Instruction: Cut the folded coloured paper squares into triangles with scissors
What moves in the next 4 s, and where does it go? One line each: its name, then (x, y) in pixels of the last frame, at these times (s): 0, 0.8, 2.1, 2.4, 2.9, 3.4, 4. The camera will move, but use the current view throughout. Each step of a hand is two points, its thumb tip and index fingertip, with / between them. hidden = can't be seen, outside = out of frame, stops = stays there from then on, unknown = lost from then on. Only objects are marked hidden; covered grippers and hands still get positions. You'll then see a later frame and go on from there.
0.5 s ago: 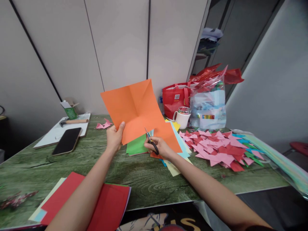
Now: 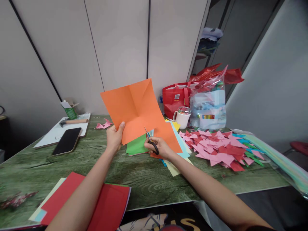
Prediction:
creased orange paper sheet: (134, 112) (139, 113) (138, 113) (139, 114) (139, 113) (139, 114) (142, 116)
left hand: (125, 123)/(126, 124) (129, 124)/(129, 124) (128, 124)/(128, 124) (128, 124)/(129, 124) (129, 124)/(129, 125) (129, 124)/(129, 124) (132, 127)/(132, 127)

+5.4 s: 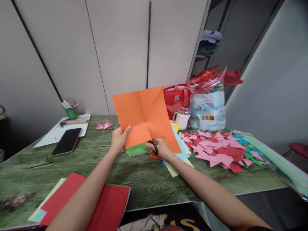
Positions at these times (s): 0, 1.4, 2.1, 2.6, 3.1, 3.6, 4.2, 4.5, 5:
creased orange paper sheet: (142, 116) (143, 118) (143, 117) (137, 117) (138, 118) (137, 119) (142, 120) (146, 122) (147, 122)
left hand: (132, 127)/(133, 128) (133, 127)/(133, 128) (132, 127)/(132, 128) (127, 124)/(127, 124) (126, 125)/(127, 124) (127, 126)/(127, 125) (130, 127)/(130, 126) (134, 129)/(134, 128) (136, 130)/(136, 128)
right hand: (145, 144)/(149, 148) (145, 145)/(150, 149) (145, 143)/(148, 147) (147, 146)/(147, 145) (148, 146)/(148, 146) (148, 144)/(145, 137) (145, 149)/(144, 148) (144, 147)/(146, 146) (145, 148)/(146, 144)

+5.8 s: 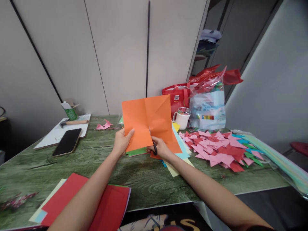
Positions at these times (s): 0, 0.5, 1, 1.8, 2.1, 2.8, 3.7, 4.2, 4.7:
creased orange paper sheet: (147, 122) (147, 122) (142, 123) (143, 122) (138, 127) (136, 130) (140, 128) stops
right hand: (146, 147)/(148, 145) (146, 147)/(148, 145) (146, 147)/(148, 144) (145, 146)/(146, 145) (143, 148)/(145, 147) (142, 148)/(143, 148) (144, 148)/(142, 140) stops

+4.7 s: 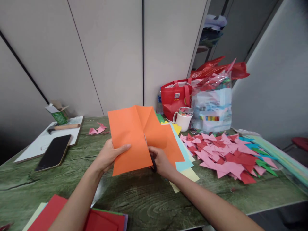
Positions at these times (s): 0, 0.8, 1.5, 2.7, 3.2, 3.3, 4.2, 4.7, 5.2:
left hand: (131, 146)/(131, 139) (133, 148)/(133, 140) (134, 148)/(135, 141) (134, 149)/(134, 140) stops
right hand: (141, 164)/(139, 154) (141, 160)/(140, 152) (143, 158)/(141, 150) (143, 157)/(142, 151) (143, 157)/(143, 152) (143, 157)/(144, 152) (143, 158)/(148, 151) stops

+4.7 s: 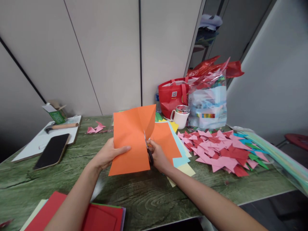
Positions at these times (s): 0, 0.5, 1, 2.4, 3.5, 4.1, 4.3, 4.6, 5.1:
left hand: (131, 148)/(132, 140) (131, 147)/(132, 139) (131, 148)/(132, 139) (132, 150)/(134, 142) (130, 141)/(131, 143) (130, 140)/(131, 142) (130, 140)/(130, 142) (131, 140)/(131, 141) (131, 143)/(132, 144)

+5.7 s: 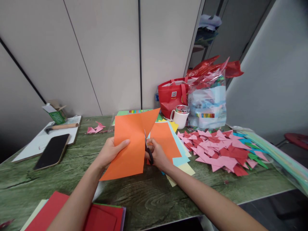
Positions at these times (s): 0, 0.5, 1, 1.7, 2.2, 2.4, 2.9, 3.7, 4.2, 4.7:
creased orange paper sheet: (132, 142) (132, 143) (132, 144) (133, 145) (131, 152) stops

